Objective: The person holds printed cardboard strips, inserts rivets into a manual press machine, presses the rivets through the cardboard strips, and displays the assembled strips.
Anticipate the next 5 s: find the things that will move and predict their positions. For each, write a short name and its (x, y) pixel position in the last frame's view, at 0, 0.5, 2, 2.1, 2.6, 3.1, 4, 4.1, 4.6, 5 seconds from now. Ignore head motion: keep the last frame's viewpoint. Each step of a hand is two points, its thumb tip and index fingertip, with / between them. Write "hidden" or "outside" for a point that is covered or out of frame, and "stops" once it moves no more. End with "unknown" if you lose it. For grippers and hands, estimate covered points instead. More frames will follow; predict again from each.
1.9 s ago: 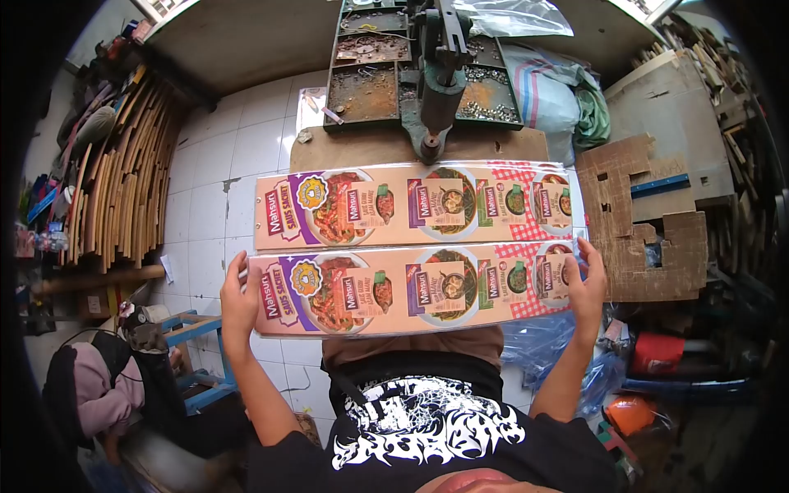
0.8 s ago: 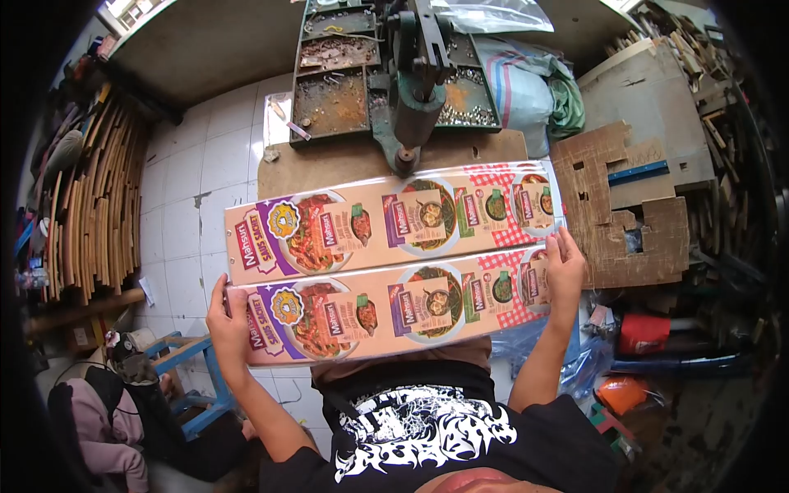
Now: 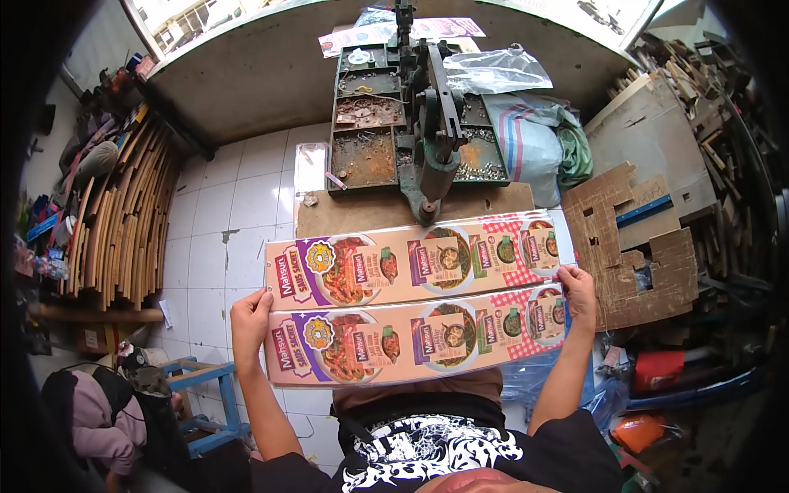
left hand: (269, 295)/(268, 288) (269, 293)/(264, 280) (270, 290)/(264, 278) (270, 291)/(265, 279) (266, 285)/(263, 272) (269, 285)/(265, 270) (356, 319)/(345, 297) stops
right hand: (561, 269)/(557, 266) (561, 273)/(561, 261) (555, 274)/(557, 255) (555, 273)/(557, 256) (564, 270)/(558, 266) (560, 273)/(557, 264) (524, 191)/(523, 184) (509, 175)/(507, 169) (503, 168)/(502, 164) (503, 165)/(504, 165)

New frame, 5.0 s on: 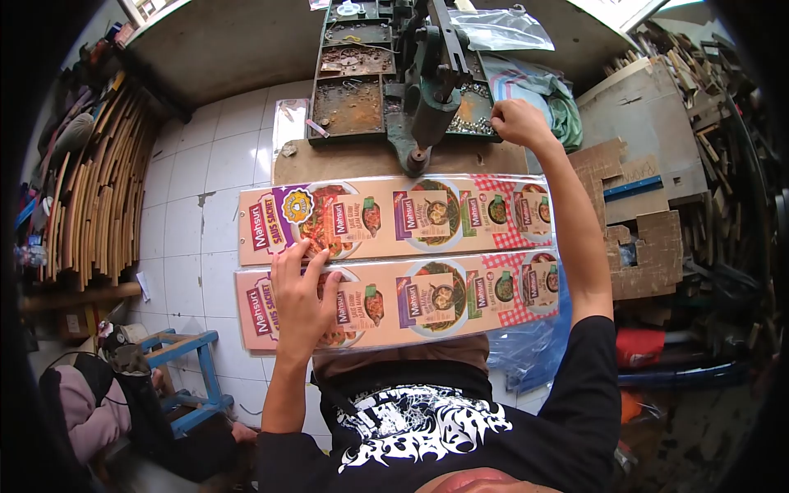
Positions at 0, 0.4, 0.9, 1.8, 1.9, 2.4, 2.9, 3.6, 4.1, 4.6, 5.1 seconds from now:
printed Mahsuri cardboard strip: (401, 302) (401, 302) (401, 302) (401, 302) (401, 302) (401, 302) (401, 302) (397, 302) (404, 301) (407, 285) (390, 264)
small metal rivet: hidden hidden (463, 136) (420, 153) stops
left hand: (334, 276)/(323, 254) (334, 275)/(321, 253) (331, 274)/(321, 253) (330, 275)/(320, 254) (331, 274)/(319, 253) (332, 276)/(320, 254) (271, 291)/(255, 275) (242, 305)/(233, 300) (242, 304)/(234, 298) (216, 289)/(218, 278) (156, 295)/(188, 224)
right hand: (498, 121)/(499, 121) (492, 110)/(496, 113) (469, 136)/(466, 144) (426, 147)/(422, 154) (425, 148)/(422, 155) (426, 148)/(426, 155) (532, 215)/(534, 201) (557, 273)/(556, 269) (580, 277)/(579, 268) (588, 268)/(582, 258) (635, 289)/(622, 286)

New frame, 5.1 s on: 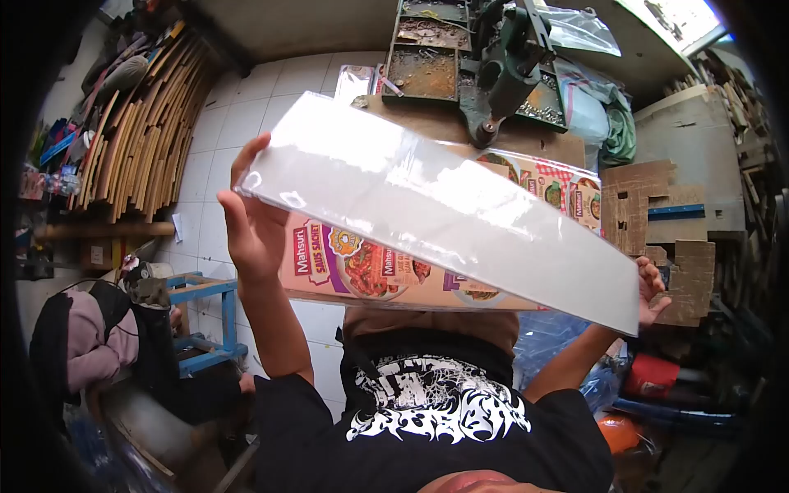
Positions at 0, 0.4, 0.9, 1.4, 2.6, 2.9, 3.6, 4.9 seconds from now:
printed Mahsuri cardboard strip: (450, 222) (456, 248) (518, 273) (521, 231) (511, 217) (511, 217) (509, 219) (513, 228)
left hand: (212, 196)/(261, 137) (306, 207)/(299, 185) (442, 172)/(440, 153) (461, 165)/(466, 157) (458, 163)/(465, 155) stops
right hand: (670, 299)/(659, 291) (654, 292)/(640, 283) (548, 305)/(558, 259) (549, 266)/(558, 230) (545, 260)/(554, 227) stops

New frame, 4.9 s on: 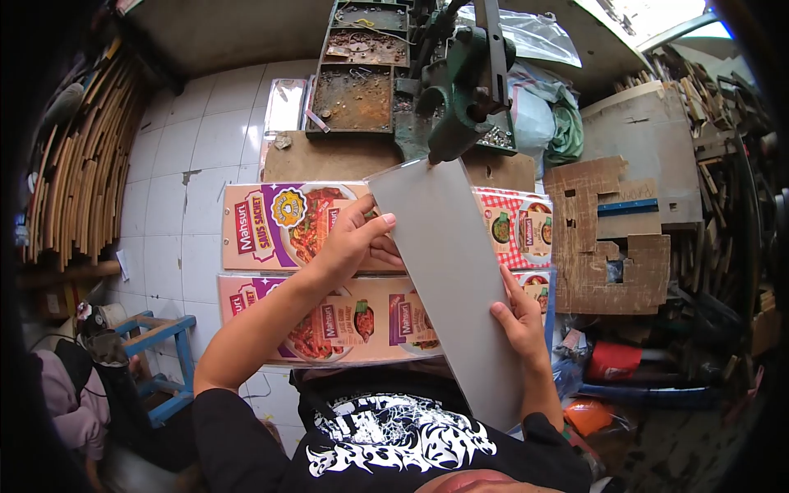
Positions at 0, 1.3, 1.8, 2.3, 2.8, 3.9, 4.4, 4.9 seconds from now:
printed Mahsuri cardboard strip: (459, 286) (459, 285) (460, 286) (459, 300) (461, 300) (459, 301) (461, 303) (462, 310)
left hand: (392, 215)/(402, 203) (392, 216)/(401, 203) (392, 218)/(400, 204) (396, 247)/(407, 233) (401, 257)/(409, 243) (403, 264)/(416, 240) stops
right hand: (494, 305)/(502, 267) (494, 304)/(501, 266) (495, 305)/(502, 265) (524, 252)/(523, 241) (463, 183)/(443, 196) (475, 120)/(475, 115) (446, 164)/(442, 149) (446, 163)/(446, 152)

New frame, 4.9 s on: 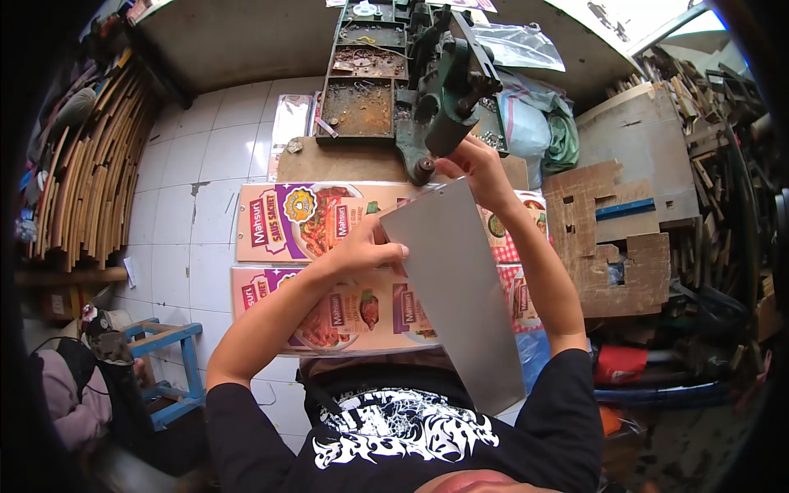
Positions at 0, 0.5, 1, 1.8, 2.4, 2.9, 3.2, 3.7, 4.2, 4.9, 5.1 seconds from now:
printed Mahsuri cardboard strip: (461, 293) (466, 301) (481, 284) (473, 259) stops
left hand: (407, 251)/(418, 232) (411, 254)/(420, 234) (425, 209)/(429, 207) (419, 199)/(430, 197) (419, 198)/(429, 196) (419, 199)/(428, 195) stops
right hand: (441, 161)/(441, 151) (485, 289)/(500, 248) (492, 255)/(503, 221) (490, 242)/(501, 208) stops

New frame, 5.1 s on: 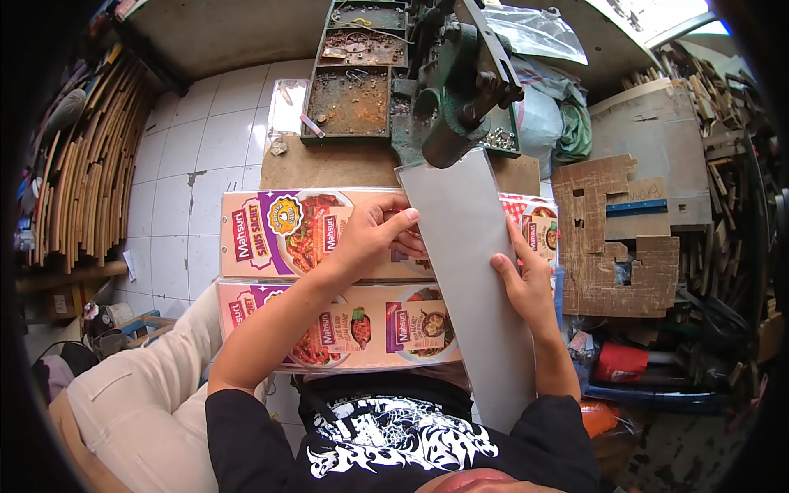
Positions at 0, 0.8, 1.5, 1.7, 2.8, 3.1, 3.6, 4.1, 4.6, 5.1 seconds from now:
printed Mahsuri cardboard strip: (476, 283) (475, 283) (529, 333) (505, 332) (490, 334) (500, 346) (516, 359) (476, 331) (429, 275) (419, 267)
left hand: (413, 209)/(422, 214) (412, 212)/(413, 218) (401, 204)/(416, 217) (399, 203)/(415, 215) (435, 278)/(451, 254) (452, 297)/(471, 264) (442, 303)/(456, 263) (362, 298)/(370, 266) (269, 297)/(274, 278) (255, 294)/(265, 275)
right hand: (495, 256)/(512, 216) (496, 257)/(514, 216) (530, 305)/(465, 336) (489, 320)/(445, 361) (487, 304)/(428, 361) (496, 316)/(435, 344) (578, 322)/(532, 315) (639, 315)/(628, 302) (601, 308)/(592, 297) (579, 285)/(578, 274)

